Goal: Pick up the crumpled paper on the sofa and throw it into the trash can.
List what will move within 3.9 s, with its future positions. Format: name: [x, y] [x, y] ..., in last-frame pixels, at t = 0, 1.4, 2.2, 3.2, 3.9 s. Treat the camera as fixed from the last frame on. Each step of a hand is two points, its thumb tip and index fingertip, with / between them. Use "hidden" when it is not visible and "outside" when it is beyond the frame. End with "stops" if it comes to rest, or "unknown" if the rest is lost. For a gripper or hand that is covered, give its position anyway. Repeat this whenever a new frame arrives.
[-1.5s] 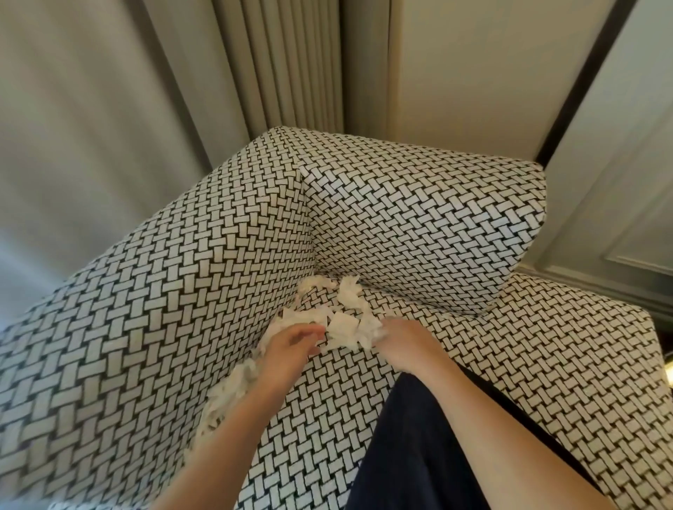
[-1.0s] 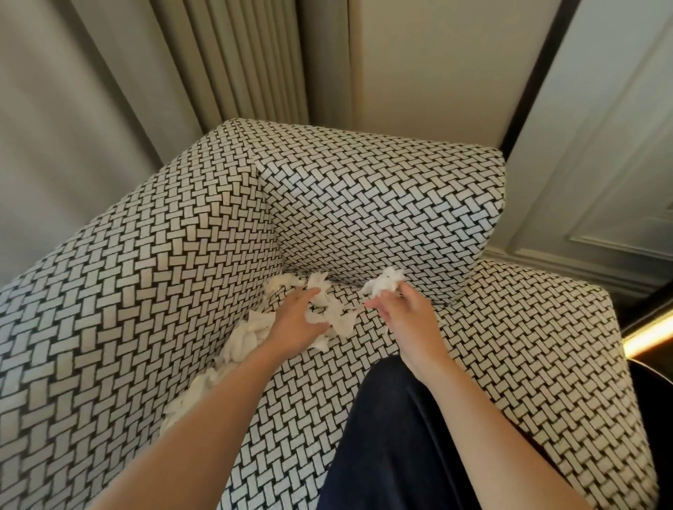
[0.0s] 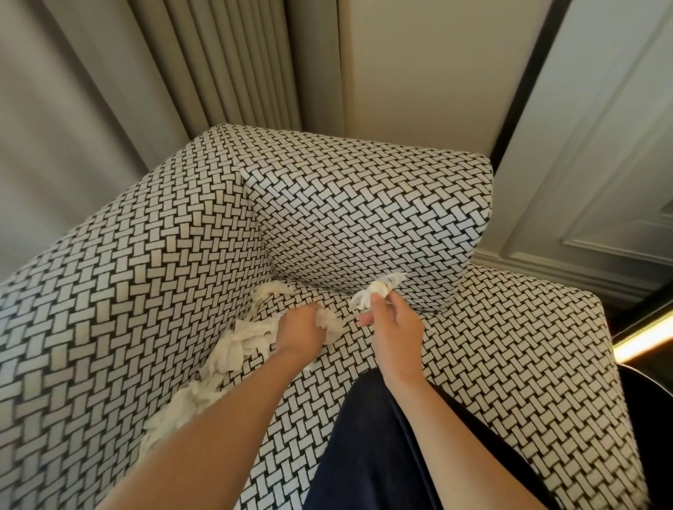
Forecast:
small crumpled white tissue: [377, 290] outside outside hidden hidden
ragged white tissue clump: [328, 324] [666, 367] hidden hidden hidden
left hand: [317, 327]/[321, 316] outside/[641, 359] outside outside [443, 295]/[448, 280]
right hand: [374, 293]/[362, 295] outside outside/[664, 405] outside [533, 345]/[511, 325]

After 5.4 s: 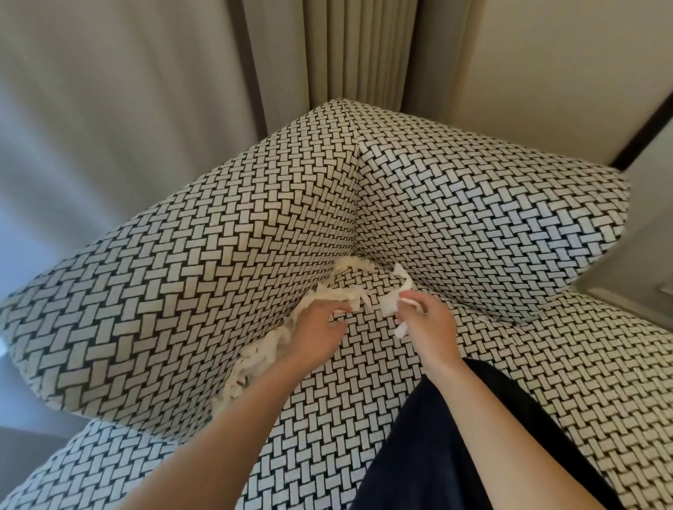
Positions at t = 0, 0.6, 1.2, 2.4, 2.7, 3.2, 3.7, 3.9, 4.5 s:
folded white tissue strip: [396, 300] [399, 300] [396, 298] outside outside outside hidden hidden hidden
flat white tissue piece: [331, 298] [345, 287] [358, 277] [623, 447] outside hidden hidden hidden hidden
left hand: [345, 317]/[354, 302] [345, 309]/[367, 276] [362, 268]/[358, 266] outside outside outside outside outside [483, 280]/[491, 284]
right hand: [399, 301]/[396, 293] [411, 300]/[414, 291] [410, 298]/[415, 290] outside outside outside outside outside [541, 278]/[519, 279]

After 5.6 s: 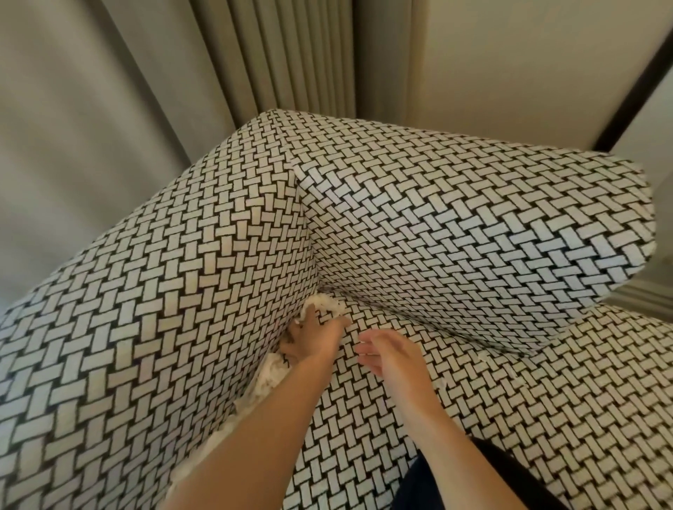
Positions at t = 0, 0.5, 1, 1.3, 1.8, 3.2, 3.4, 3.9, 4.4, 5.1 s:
twisted white tissue wad: [322, 305] [320, 303] [326, 315] [322, 327] [318, 345] [400, 381] [430, 395] outside outside outside
short white tissue strip: hidden hidden hidden hidden hidden [335, 366] [339, 355] [513, 344] outside hidden
left hand: [347, 320]/[309, 303] [353, 304]/[334, 316] [318, 313]/[308, 302] [312, 336]/[304, 319] [312, 371]/[306, 344] [344, 418]/[348, 390] [341, 412]/[335, 379] [502, 405]/[507, 362] outside outside
right hand: [371, 331]/[356, 332] [372, 334]/[357, 332] [370, 335]/[358, 333] [365, 340]/[353, 340] [347, 356]/[343, 345] [409, 359]/[392, 349] [433, 367]/[410, 353] outside/[655, 401] outside outside

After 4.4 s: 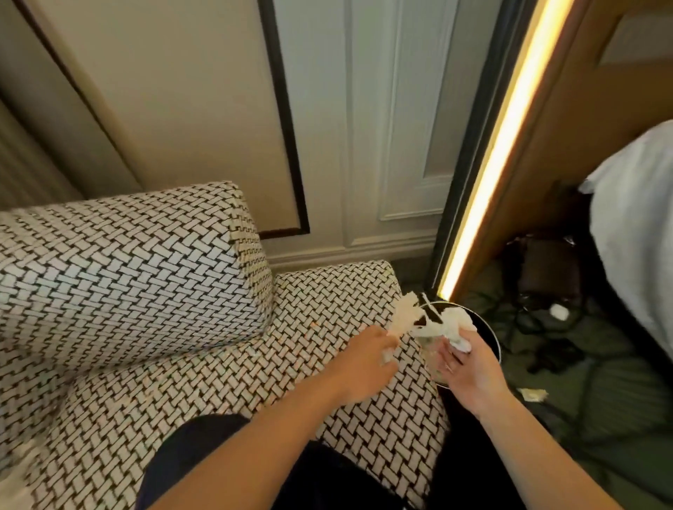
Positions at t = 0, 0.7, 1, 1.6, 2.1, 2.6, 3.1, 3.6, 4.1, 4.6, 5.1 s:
twisted white tissue wad: [450, 325] [475, 309] [444, 317] hidden hidden hidden hidden hidden hidden hidden hidden
left hand: [402, 354]/[404, 329] [442, 314]/[449, 293] [413, 314]/[424, 302] [314, 331]/[324, 322] outside/[23, 451] outside outside outside outside outside outside
right hand: [451, 327]/[443, 328] [473, 323]/[462, 329] [466, 312]/[459, 318] [391, 317]/[386, 310] [109, 409]/[84, 414] outside outside outside outside outside outside

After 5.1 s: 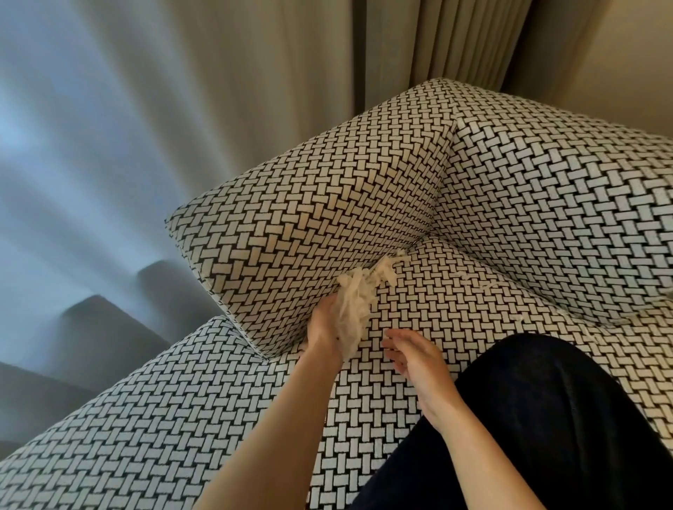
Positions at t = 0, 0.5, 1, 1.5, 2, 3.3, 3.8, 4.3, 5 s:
long shredded white tissue bunch: [359, 294] [365, 295] [373, 285] [356, 300] stops
large crumpled white tissue: hidden [369, 335] [393, 331] [415, 324] [424, 321] outside outside outside outside
left hand: [338, 298]/[347, 301] [351, 300]/[356, 302] [381, 317]/[380, 298] [328, 340]/[323, 312] [408, 326]/[399, 293] outside outside outside outside
right hand: [393, 335]/[382, 330] [406, 316]/[392, 303] [405, 323]/[398, 319] [424, 322]/[436, 307] [436, 316]/[426, 304] outside outside outside outside

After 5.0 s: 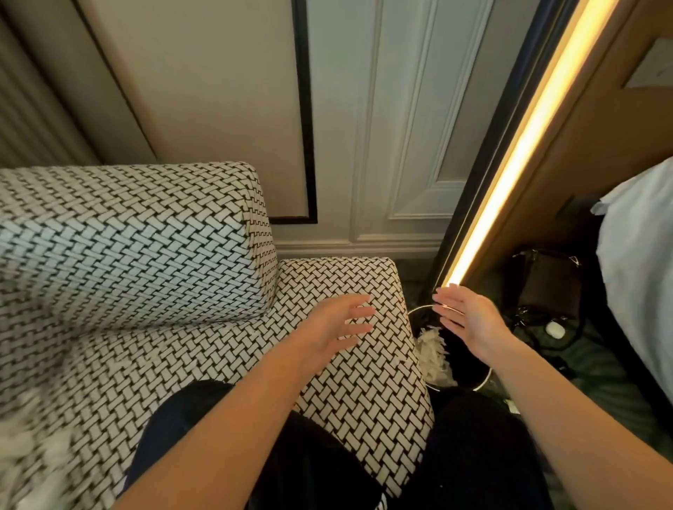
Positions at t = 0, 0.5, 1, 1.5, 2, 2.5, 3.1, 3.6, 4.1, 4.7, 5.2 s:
crumpled white tissue ball: [47, 489] [47, 489] [47, 489] outside [17, 480] [42, 434] [45, 428] [267, 319] [415, 319] [446, 312] hidden
small white tissue scrap: hidden hidden hidden hidden outside outside outside [181, 350] [348, 331] [382, 337] [379, 332]
left hand: [367, 295]/[371, 295] [83, 362]/[118, 341] outside outside outside outside/[85, 472] [1, 508]/[35, 452] [160, 336]/[173, 320] [327, 326]/[336, 317] [369, 336]/[374, 324] [363, 330]/[370, 320]
right hand: [443, 289]/[434, 289] [177, 339]/[171, 344] outside outside [0, 495]/outside [19, 451]/[8, 451] [10, 451]/[3, 438] [262, 342]/[257, 331] [418, 321]/[405, 314] [474, 320]/[444, 324] [459, 304]/[443, 293]

